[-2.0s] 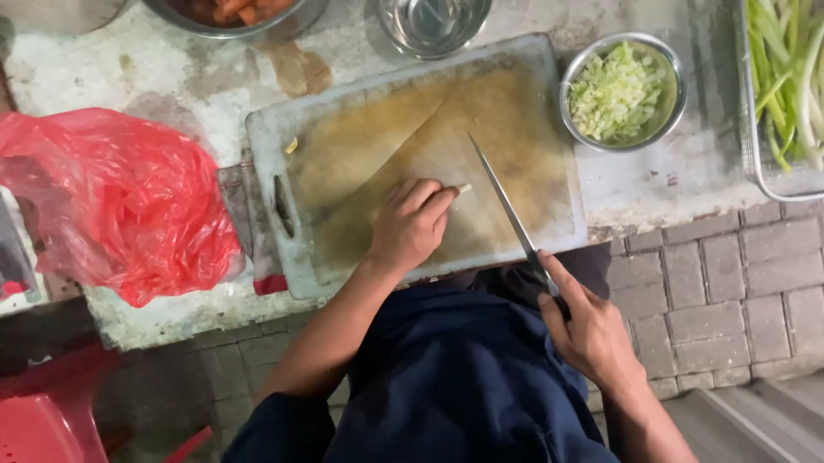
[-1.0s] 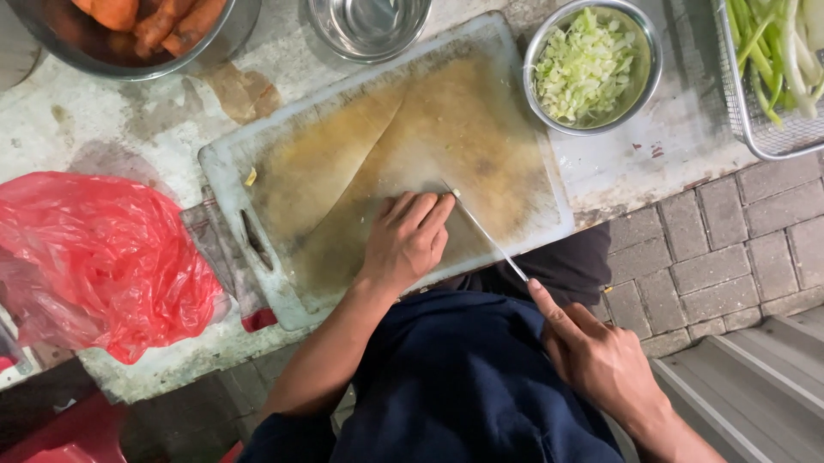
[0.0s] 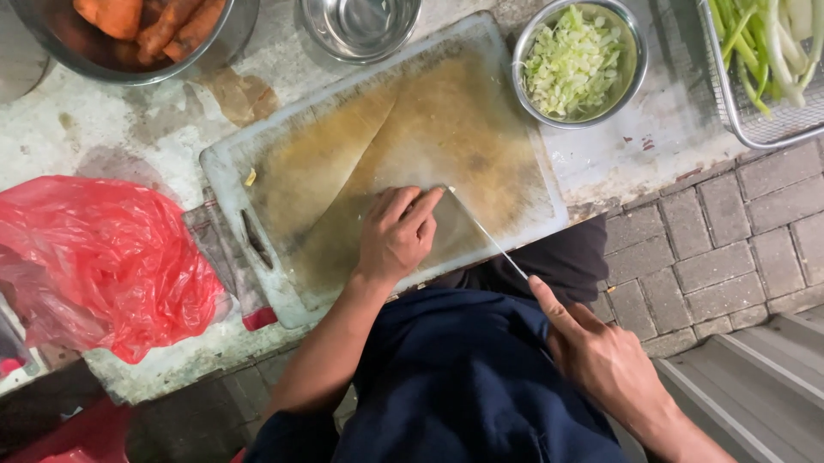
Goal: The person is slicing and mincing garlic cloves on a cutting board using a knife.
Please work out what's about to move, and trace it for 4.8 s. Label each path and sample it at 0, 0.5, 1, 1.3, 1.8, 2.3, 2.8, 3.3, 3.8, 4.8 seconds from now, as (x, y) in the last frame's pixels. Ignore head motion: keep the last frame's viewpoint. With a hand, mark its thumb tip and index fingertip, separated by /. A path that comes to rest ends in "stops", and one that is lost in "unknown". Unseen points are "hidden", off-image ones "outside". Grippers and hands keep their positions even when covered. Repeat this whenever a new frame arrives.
left hand: (413, 203)/(439, 191) (417, 209)/(443, 201) (421, 204)/(443, 201) (416, 204)/(439, 200) (416, 200)/(438, 196) (422, 209)/(445, 209) (422, 204)/(441, 203) (425, 197)/(438, 194) (454, 201)/(441, 222) (437, 202)/(441, 197)
right hand: (551, 338)/(536, 282) (551, 340)/(534, 289) (545, 349)/(531, 298) (533, 348)/(517, 291) (548, 343)/(530, 292) (545, 343)/(531, 292) (543, 344)/(524, 289) (552, 343)/(536, 290) (551, 328)/(535, 277) (555, 331)/(537, 276)

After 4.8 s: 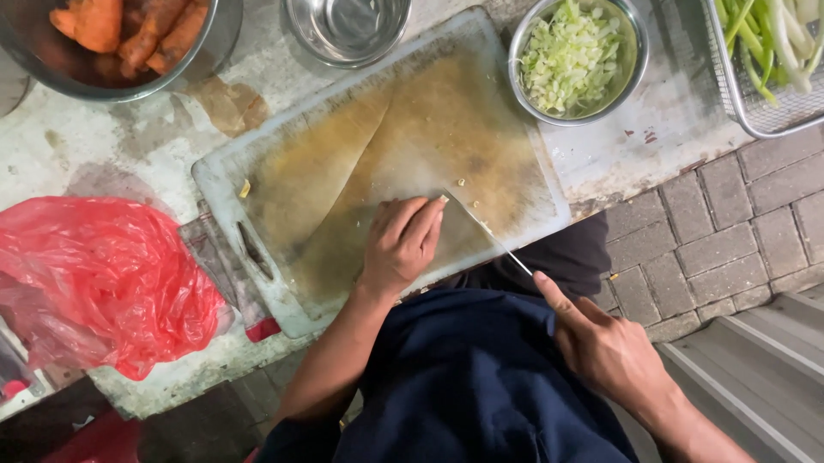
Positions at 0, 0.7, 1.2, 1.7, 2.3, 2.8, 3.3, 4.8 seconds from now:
kitchen knife with black handle: (501, 246) (500, 252) (471, 221) (494, 220) (501, 250) (486, 230) (495, 227) (497, 236)
peeled garlic clove: (444, 198) (458, 206) (455, 206) (458, 210) (455, 205) (444, 203) (457, 209) (454, 207)
left hand: (437, 208)/(441, 202) (438, 205)/(446, 218) (436, 207)/(442, 219) (453, 209)/(451, 219) (442, 205)/(444, 220) (439, 205)/(439, 208) (453, 214)/(450, 218) (453, 212)/(447, 217)
right hand: (562, 330)/(542, 276) (567, 339)/(546, 289) (531, 304)/(509, 250) (552, 308)/(533, 253) (567, 335)/(545, 284) (552, 314)/(528, 260) (558, 313)/(536, 257) (563, 316)/(540, 265)

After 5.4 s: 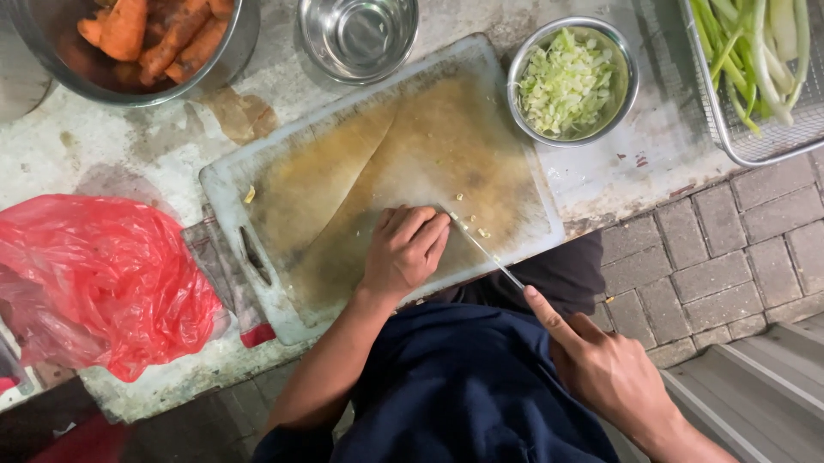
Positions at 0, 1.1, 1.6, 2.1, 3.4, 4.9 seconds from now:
kitchen knife with black handle: (494, 260) (509, 238) (503, 265) (467, 234) (493, 255) (498, 257)
right hand: (561, 346)/(531, 293) (566, 327)/(548, 271) (568, 350)/(547, 298) (528, 309)/(497, 255) (562, 337)/(532, 279) (564, 337)/(539, 281)

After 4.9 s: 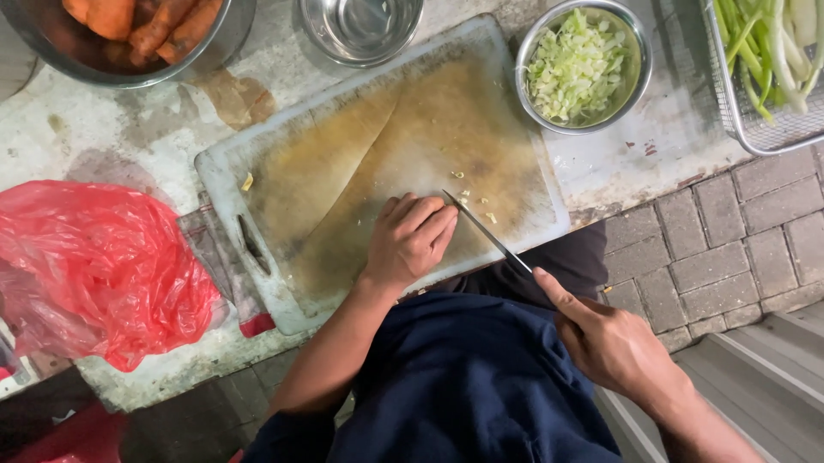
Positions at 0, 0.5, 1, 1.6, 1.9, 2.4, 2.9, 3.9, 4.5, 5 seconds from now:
kitchen knife with black handle: (500, 246) (509, 250) (509, 253) (492, 236) (521, 255) (517, 257) (482, 231) (509, 259) (502, 249) (506, 257)
right hand: (566, 326)/(542, 271) (580, 328)/(552, 279) (580, 331)/(552, 281) (562, 309)/(534, 259) (594, 333)/(566, 285) (592, 335)/(560, 285) (548, 299)/(523, 252) (581, 337)/(552, 289) (575, 327)/(544, 274) (581, 336)/(549, 284)

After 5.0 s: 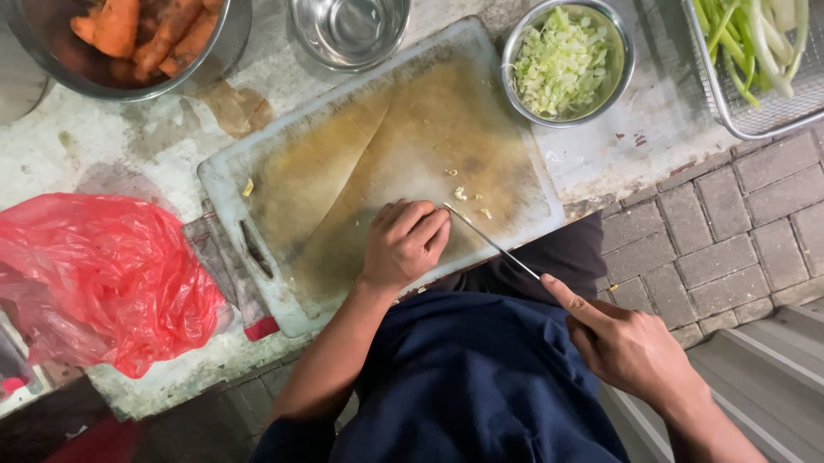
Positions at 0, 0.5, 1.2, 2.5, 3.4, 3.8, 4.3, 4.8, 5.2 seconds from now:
kitchen knife with black handle: (505, 253) (471, 224) (508, 255) (506, 255) (515, 262) (501, 257) (484, 243) (504, 260) (500, 257)
right hand: (582, 330)/(548, 279) (541, 288)/(511, 242) (587, 326)/(554, 278) (581, 326)/(551, 278) (590, 338)/(561, 286) (576, 330)/(544, 279) (554, 316)/(525, 263) (576, 334)/(547, 285) (581, 331)/(543, 280)

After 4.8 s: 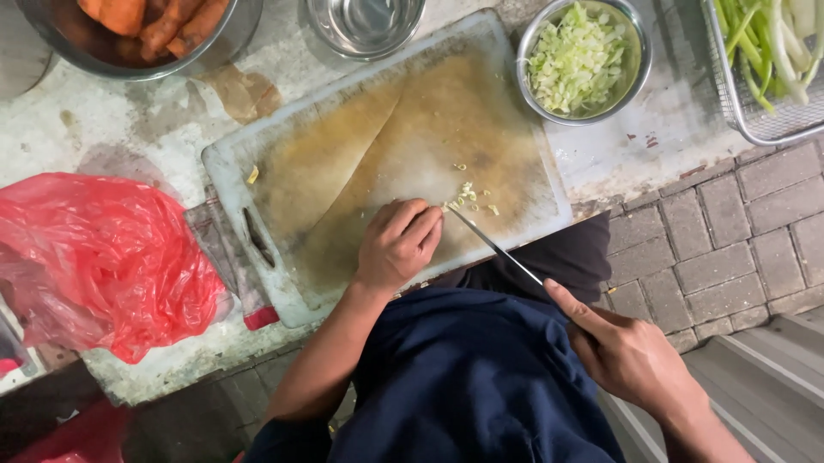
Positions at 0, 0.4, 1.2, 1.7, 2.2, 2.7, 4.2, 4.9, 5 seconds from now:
kitchen knife with black handle: (509, 257) (505, 254) (514, 258) (500, 254) (510, 260) (498, 257) (464, 238) (487, 263) (486, 263)
peeled garlic clove: (444, 208) (444, 206) (441, 209) (439, 209) (438, 212) (436, 212) stops
right hand: (578, 335)/(551, 284) (583, 332)/(547, 279) (588, 339)/(560, 288) (574, 331)/(543, 276) (588, 341)/(555, 289) (572, 334)/(540, 280) (527, 313)/(503, 260) (553, 340)/(524, 286) (553, 338)/(525, 284)

